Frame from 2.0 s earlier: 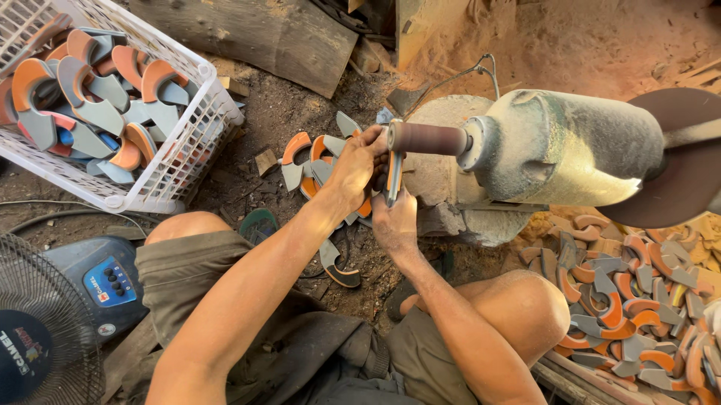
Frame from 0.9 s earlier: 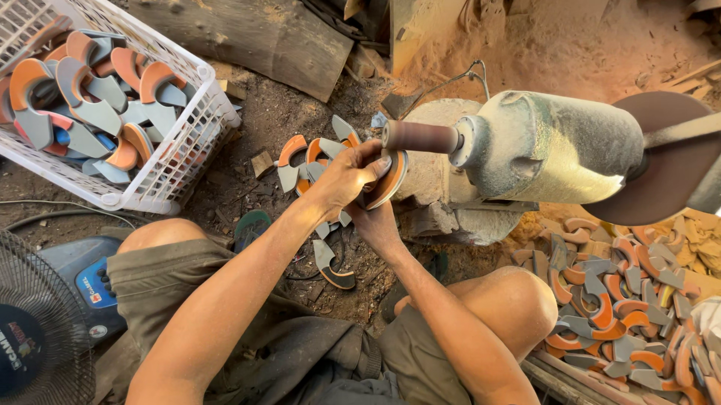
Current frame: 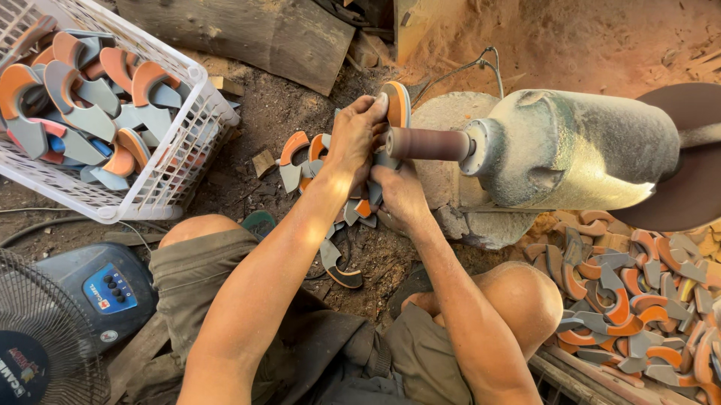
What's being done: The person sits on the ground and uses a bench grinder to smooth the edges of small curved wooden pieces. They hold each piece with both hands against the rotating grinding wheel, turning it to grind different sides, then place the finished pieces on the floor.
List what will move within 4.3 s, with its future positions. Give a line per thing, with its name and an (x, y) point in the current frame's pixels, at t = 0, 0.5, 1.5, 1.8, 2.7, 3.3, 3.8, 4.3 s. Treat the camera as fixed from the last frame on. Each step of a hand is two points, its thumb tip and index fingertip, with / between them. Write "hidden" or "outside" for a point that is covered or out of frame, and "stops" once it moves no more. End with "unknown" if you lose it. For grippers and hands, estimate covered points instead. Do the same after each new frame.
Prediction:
curved orange and grey wooden piece stack: (393, 133) (395, 152) (396, 193) (393, 192) (388, 136) (388, 157) (399, 209) (401, 213)
left hand: (383, 94)/(390, 106) (385, 118)/(393, 130) (394, 170)/(403, 161) (389, 166)/(398, 159) (375, 100)/(383, 110) (375, 116)/(384, 127) (387, 178)/(399, 176) (386, 187)/(402, 173)
right hand: (374, 170)/(371, 177) (374, 193)/(368, 203) (335, 217)/(329, 211) (332, 216)/(327, 210) (369, 176)/(361, 180) (364, 192)/(358, 201) (356, 244)/(353, 241) (424, 230)/(407, 227)

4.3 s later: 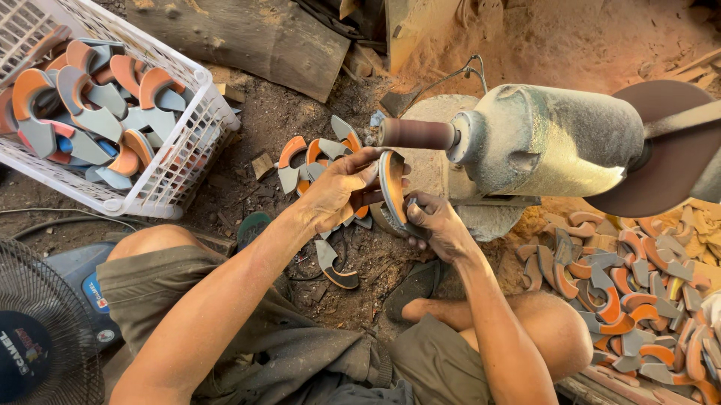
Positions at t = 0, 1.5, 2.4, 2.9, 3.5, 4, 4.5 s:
curved orange and grey wooden piece stack: (392, 194) (397, 162) (397, 129) (400, 181) (397, 191) (394, 182) (391, 133)
left hand: (377, 168)/(392, 156) (383, 114)/(395, 113) (379, 94)/(393, 88) (382, 141)/(399, 139) (379, 164)/(397, 152) (381, 138)/(386, 136) (378, 91)/(379, 99)
right hand: (414, 208)/(399, 211) (414, 162)/(400, 183) (411, 145)/(399, 157) (422, 184)/(412, 200) (420, 200)/(411, 207) (403, 190)/(390, 201) (396, 149)/(385, 160)

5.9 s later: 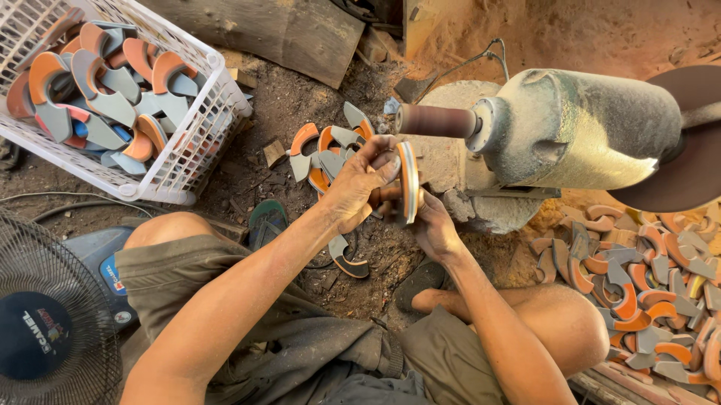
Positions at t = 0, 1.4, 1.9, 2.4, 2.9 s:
curved orange and grey wooden piece stack: (408, 183) (398, 166) (401, 180) (392, 134) (414, 98)
left hand: (395, 164)/(397, 147) (398, 113)/(412, 112) (397, 136)/(413, 133) (381, 122)/(392, 117) (395, 100)/(408, 99)
right hand: (424, 192)/(394, 188) (408, 134)/(391, 140) (415, 156)/(391, 175) (374, 176)/(382, 181) (388, 145)/(385, 148)

